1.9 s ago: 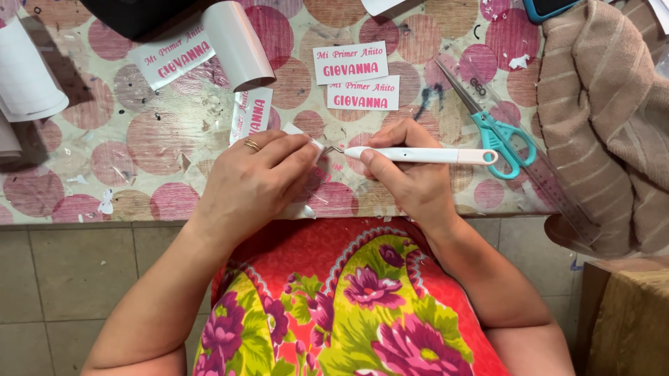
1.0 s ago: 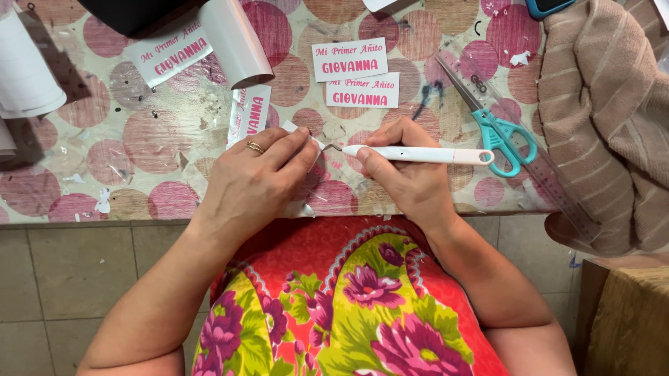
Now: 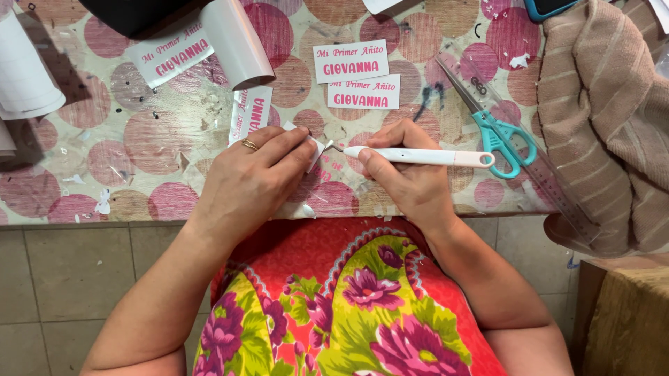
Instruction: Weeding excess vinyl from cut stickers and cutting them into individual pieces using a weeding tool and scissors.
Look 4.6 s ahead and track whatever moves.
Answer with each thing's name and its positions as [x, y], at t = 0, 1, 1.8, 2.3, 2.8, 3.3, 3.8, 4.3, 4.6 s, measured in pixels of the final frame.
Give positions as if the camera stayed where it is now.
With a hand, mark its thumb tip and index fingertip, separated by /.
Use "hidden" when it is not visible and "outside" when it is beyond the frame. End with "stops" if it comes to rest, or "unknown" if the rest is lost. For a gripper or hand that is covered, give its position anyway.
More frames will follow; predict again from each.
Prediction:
white weeding tool: [415, 156] [417, 156] [416, 156] [417, 155] [416, 154] [415, 151] [396, 144] stops
white backing paper strip: [308, 144] [303, 145] [294, 143] [290, 143] [286, 139] [283, 131] stops
left hand: [303, 159]/[312, 148] [297, 154]/[301, 145] [281, 142]/[289, 136] [275, 137]/[282, 130] [271, 133]/[276, 127] [271, 156]/[286, 138] [267, 159]/[293, 137] [274, 159]/[287, 139] [276, 156]/[283, 133]
right hand: [364, 152]/[374, 147] [366, 153]/[375, 147] [366, 152]/[376, 149] [366, 152]/[376, 148] [366, 152]/[382, 153] [361, 148]/[377, 147] [344, 143]/[358, 141] stops

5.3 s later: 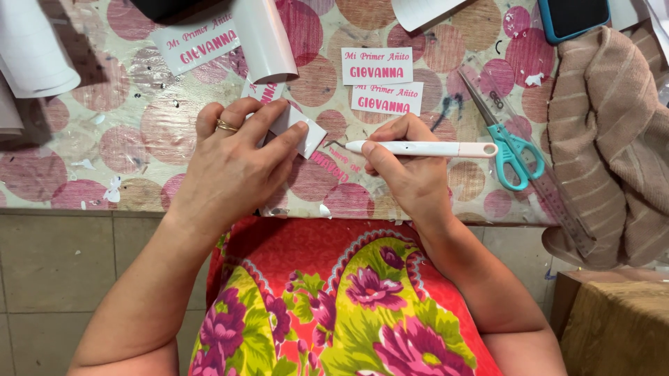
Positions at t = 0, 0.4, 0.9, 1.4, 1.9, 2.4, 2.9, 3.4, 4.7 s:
white backing paper strip: [300, 127] [296, 126] [293, 123] [287, 117] [286, 116] [286, 113] [283, 108] [288, 113] [291, 107]
left hand: [292, 152]/[300, 126] [289, 146]/[294, 121] [285, 143]/[290, 118] [284, 146]/[282, 111] [288, 142]/[280, 111] [289, 130]/[279, 120] [299, 140]/[284, 115] [309, 144]/[288, 115] [303, 138]/[309, 127]

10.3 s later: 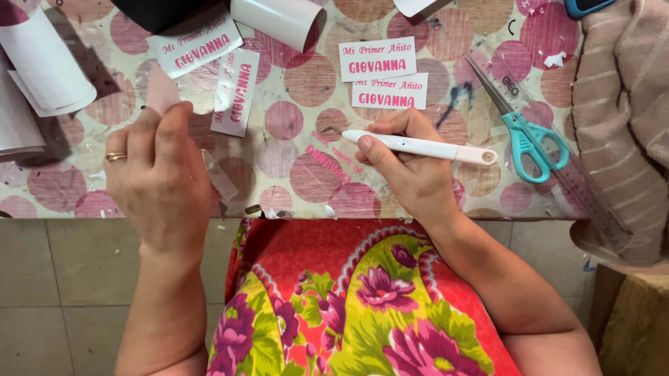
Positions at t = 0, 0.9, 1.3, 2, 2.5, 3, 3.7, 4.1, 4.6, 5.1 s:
white weeding tool: [413, 145] [387, 148] [384, 149] [391, 144] [375, 122] [371, 121] [370, 124] [374, 124] [375, 118] [435, 67]
white backing paper strip: [163, 94] [239, 147] stops
left hand: [180, 120]/[187, 105] [306, 180]/[312, 165] [305, 181]/[312, 165] [305, 183]/[312, 166] [305, 183]/[311, 166] [307, 182]/[311, 166] [305, 183]/[310, 167] [305, 184]/[311, 167] [306, 183]/[311, 166] [299, 181]/[300, 174]
right hand: [365, 141]/[377, 135] [366, 144]/[379, 139] [364, 145]/[378, 141] [369, 139]/[382, 138] [358, 123]/[374, 126] [365, 123]/[380, 125] [366, 127]/[377, 128] [368, 126]/[380, 128] [374, 120]/[388, 124] [430, 107]/[453, 88]

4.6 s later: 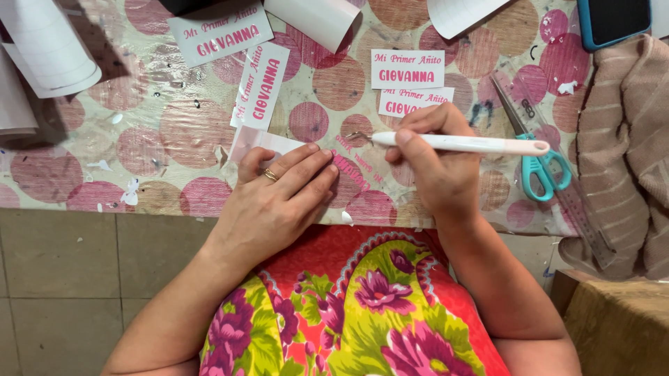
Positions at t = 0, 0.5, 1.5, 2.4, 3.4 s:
white weeding tool: [454, 143] [514, 97] [578, 173] stops
clear transfer tape with pink lettering: [352, 165] [365, 177] [380, 188] [379, 122] [436, 114]
left hand: [330, 189]/[336, 171] [333, 189]/[338, 183] [352, 201]/[355, 184] [384, 186]/[372, 146] [395, 142]/[384, 131]
right hand: [405, 131]/[418, 136] [461, 123]/[484, 107] [477, 211]/[489, 186] [477, 154]/[452, 138] [512, 139]/[534, 99]

